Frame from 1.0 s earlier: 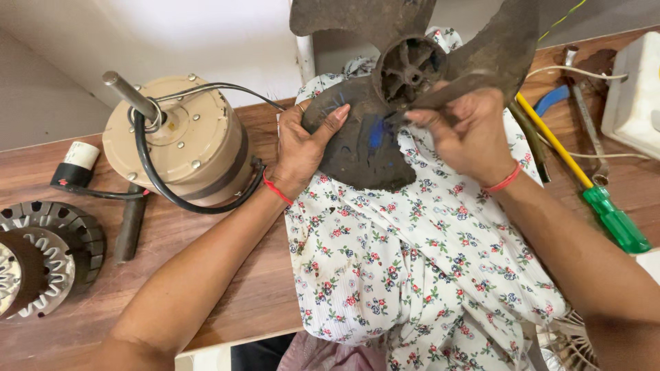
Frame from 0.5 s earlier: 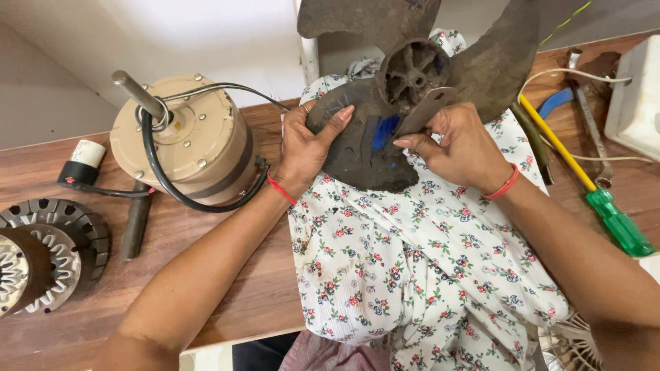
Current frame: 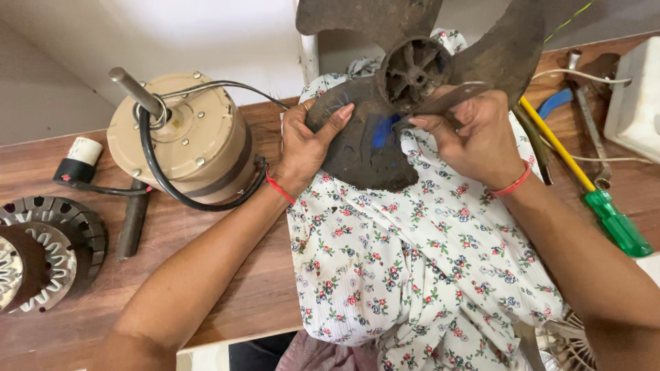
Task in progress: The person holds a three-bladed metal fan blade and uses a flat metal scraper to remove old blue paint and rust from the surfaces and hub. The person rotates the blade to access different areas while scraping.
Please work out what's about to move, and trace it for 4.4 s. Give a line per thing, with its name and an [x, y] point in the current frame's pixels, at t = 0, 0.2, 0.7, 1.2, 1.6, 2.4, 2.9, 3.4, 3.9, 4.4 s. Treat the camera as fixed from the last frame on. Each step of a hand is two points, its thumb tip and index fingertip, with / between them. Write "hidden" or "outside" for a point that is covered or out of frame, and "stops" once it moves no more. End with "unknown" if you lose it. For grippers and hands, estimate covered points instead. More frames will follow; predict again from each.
dirty three-bladed fan blade: [416, 72] [416, 72] [415, 69] [414, 73] [421, 70] [423, 68] [427, 56] [426, 66] [424, 71] [430, 65]
flat metal scraper: [438, 104] [422, 116] [429, 111] [412, 128] [436, 109] [447, 115] [436, 48] [398, 95] [379, 116] [399, 88]
left hand: [348, 113]/[347, 111] [349, 110]/[347, 110] [348, 111]/[348, 109] [350, 111]/[349, 107] [356, 131]/[344, 102] [359, 150]/[347, 102] [351, 126]/[349, 102] [336, 109]/[344, 106] stops
right hand: [410, 131]/[422, 129] [411, 137]/[420, 135] [410, 138]/[406, 134] [401, 150]/[400, 143] [409, 126]/[408, 116] [412, 116]/[411, 104] [398, 75]/[397, 68] [379, 119]/[380, 114] [363, 115]/[367, 114] [371, 98]/[378, 101]

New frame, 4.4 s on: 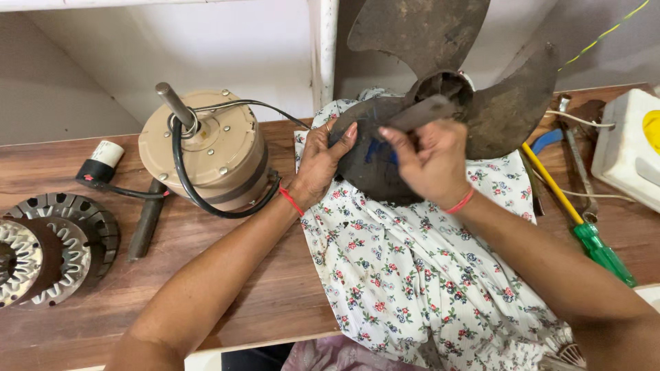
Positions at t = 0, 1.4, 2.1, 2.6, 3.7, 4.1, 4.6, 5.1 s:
flat metal scraper: [415, 116] [396, 130] [385, 135] [399, 134] [398, 131] [371, 161] [369, 164] [378, 154]
right hand: [389, 123]/[395, 127] [372, 148]/[378, 147] [369, 149]/[378, 148] [389, 151]/[390, 146] [374, 156]/[373, 153] [367, 161]/[371, 158] [366, 163]/[368, 160] [367, 166]/[371, 164]

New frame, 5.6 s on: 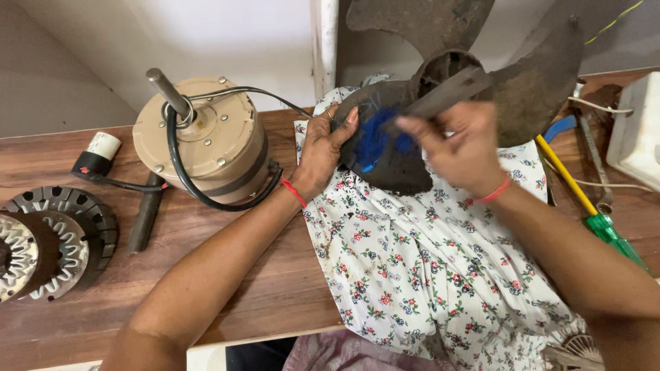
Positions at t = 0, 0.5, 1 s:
flat metal scraper: [436, 101] [418, 114] [420, 132]
right hand: [402, 123]/[404, 122] [404, 128]/[401, 123] [412, 138]/[408, 138]

